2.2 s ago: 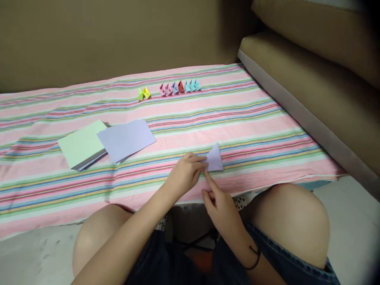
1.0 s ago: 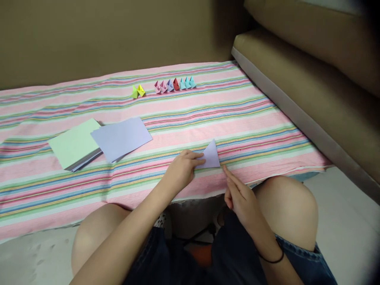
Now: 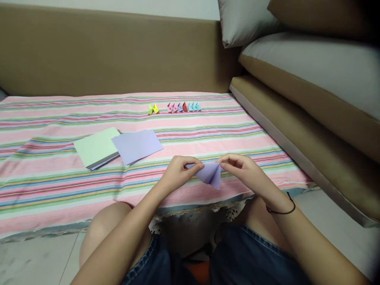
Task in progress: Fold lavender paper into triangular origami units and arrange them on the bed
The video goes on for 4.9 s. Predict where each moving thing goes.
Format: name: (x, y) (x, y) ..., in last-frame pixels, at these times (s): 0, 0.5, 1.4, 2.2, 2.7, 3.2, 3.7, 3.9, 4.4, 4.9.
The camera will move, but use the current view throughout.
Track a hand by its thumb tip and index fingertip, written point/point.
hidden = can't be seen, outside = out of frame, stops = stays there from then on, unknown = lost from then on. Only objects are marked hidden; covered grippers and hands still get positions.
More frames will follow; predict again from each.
folded lavender origami paper: (210, 173) (208, 179) (194, 171) (202, 168) (204, 171) (200, 170) (201, 169) (204, 165) (200, 173) (198, 170)
left hand: (204, 165)/(204, 172) (201, 166)/(204, 172) (190, 162)/(194, 163) (194, 158)/(195, 158) (194, 161)/(196, 164) (194, 160)/(195, 163) (191, 161)/(193, 165) (181, 157)/(183, 161) (196, 163)/(197, 168) (192, 161)/(194, 166)
right hand: (219, 163)/(217, 165) (215, 169)/(213, 162) (197, 160)/(196, 163) (207, 158)/(206, 161) (210, 162)/(208, 163) (202, 159)/(200, 162) (203, 160)/(202, 166) (211, 155)/(211, 160) (201, 162)/(201, 167) (210, 156)/(208, 159)

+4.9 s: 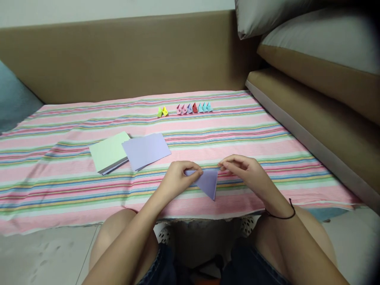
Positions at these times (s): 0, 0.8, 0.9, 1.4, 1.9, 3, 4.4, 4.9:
folded lavender origami paper: (208, 181) (211, 188) (214, 189) (213, 184) (211, 185) (202, 186) (207, 179) (203, 178)
left hand: (201, 171)/(204, 176) (208, 177)/(207, 178) (209, 177)/(208, 182) (211, 182)/(204, 188) (212, 184)/(203, 189) (208, 172)/(204, 176) (201, 168)/(200, 169) (202, 169)/(200, 172)
right hand: (222, 165)/(219, 168) (212, 174)/(213, 179) (213, 170)/(214, 177) (210, 172)/(210, 173) (209, 170)/(209, 176) (207, 174)/(210, 182) (218, 168)/(219, 170) (226, 163)/(225, 165)

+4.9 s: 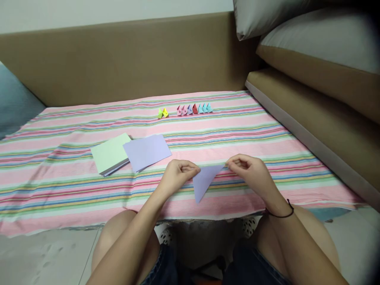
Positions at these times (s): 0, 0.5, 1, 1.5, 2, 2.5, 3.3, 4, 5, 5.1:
folded lavender origami paper: (204, 179) (205, 181) (209, 174) (208, 171) (214, 168) (212, 168) (205, 168) (205, 172) (211, 176) (211, 179)
left hand: (202, 169)/(201, 173) (203, 170)/(203, 174) (198, 167)/(200, 167) (201, 163)/(199, 159) (215, 173)/(212, 162) (209, 167)/(216, 167) (206, 174)/(204, 155) (202, 176)/(212, 165) (210, 174)/(209, 162) (212, 175)/(209, 163)
right hand: (227, 163)/(226, 165) (217, 168)/(219, 171) (219, 167)/(217, 170) (213, 170)/(214, 177) (215, 169)/(214, 173) (214, 170)/(214, 172) (214, 175)/(210, 176) (210, 176)/(211, 158) (218, 174)/(218, 166) (215, 175)/(218, 165)

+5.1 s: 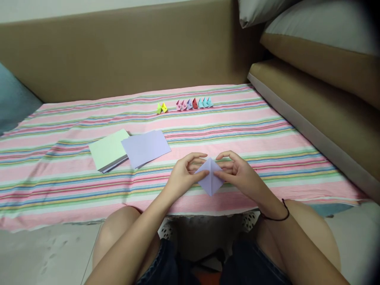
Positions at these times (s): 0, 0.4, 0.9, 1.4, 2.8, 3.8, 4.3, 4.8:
folded lavender origami paper: (210, 176) (207, 182) (208, 184) (205, 169) (209, 180) (225, 171) (216, 183) (215, 181)
left hand: (211, 172)/(209, 159) (210, 166)/(206, 169) (209, 165)/(199, 172) (202, 157)/(196, 163) (211, 169)/(204, 166) (204, 172)/(201, 177) (212, 196)/(218, 178) (210, 179)/(213, 183)
right hand: (214, 172)/(217, 162) (206, 180)/(206, 177) (207, 184)/(210, 183) (209, 176)/(207, 168) (215, 172)/(214, 173) (226, 157)/(226, 160) (211, 166)/(209, 169) (219, 189)/(215, 180)

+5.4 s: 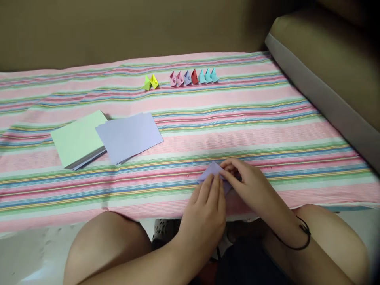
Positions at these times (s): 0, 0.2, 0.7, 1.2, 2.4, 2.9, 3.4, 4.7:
left hand: (223, 203)/(224, 183) (223, 204)/(223, 183) (228, 203)/(221, 178) (230, 202)/(221, 178) (232, 203)/(221, 177) (230, 201)/(219, 178) (217, 197)/(204, 177) (218, 210)/(218, 189)
right hand: (222, 171)/(219, 171) (222, 169)/(220, 168) (222, 168)/(221, 168) (221, 167)/(216, 167) (221, 174)/(211, 165) stops

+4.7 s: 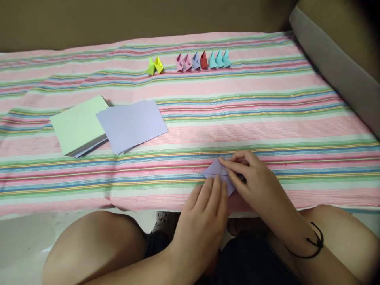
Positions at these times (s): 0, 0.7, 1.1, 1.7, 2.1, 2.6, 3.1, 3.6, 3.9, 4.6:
left hand: (224, 206)/(225, 184) (234, 211)/(225, 185) (234, 213)/(226, 187) (232, 209)/(226, 187) (234, 212)/(226, 189) (225, 203)/(217, 178) (215, 193)/(215, 176) (214, 194)/(217, 176) (215, 193)/(215, 176) (206, 190)/(209, 177)
right hand: (229, 167)/(218, 160) (224, 166)/(224, 168) (224, 166)/(224, 166) (224, 165)/(228, 156) stops

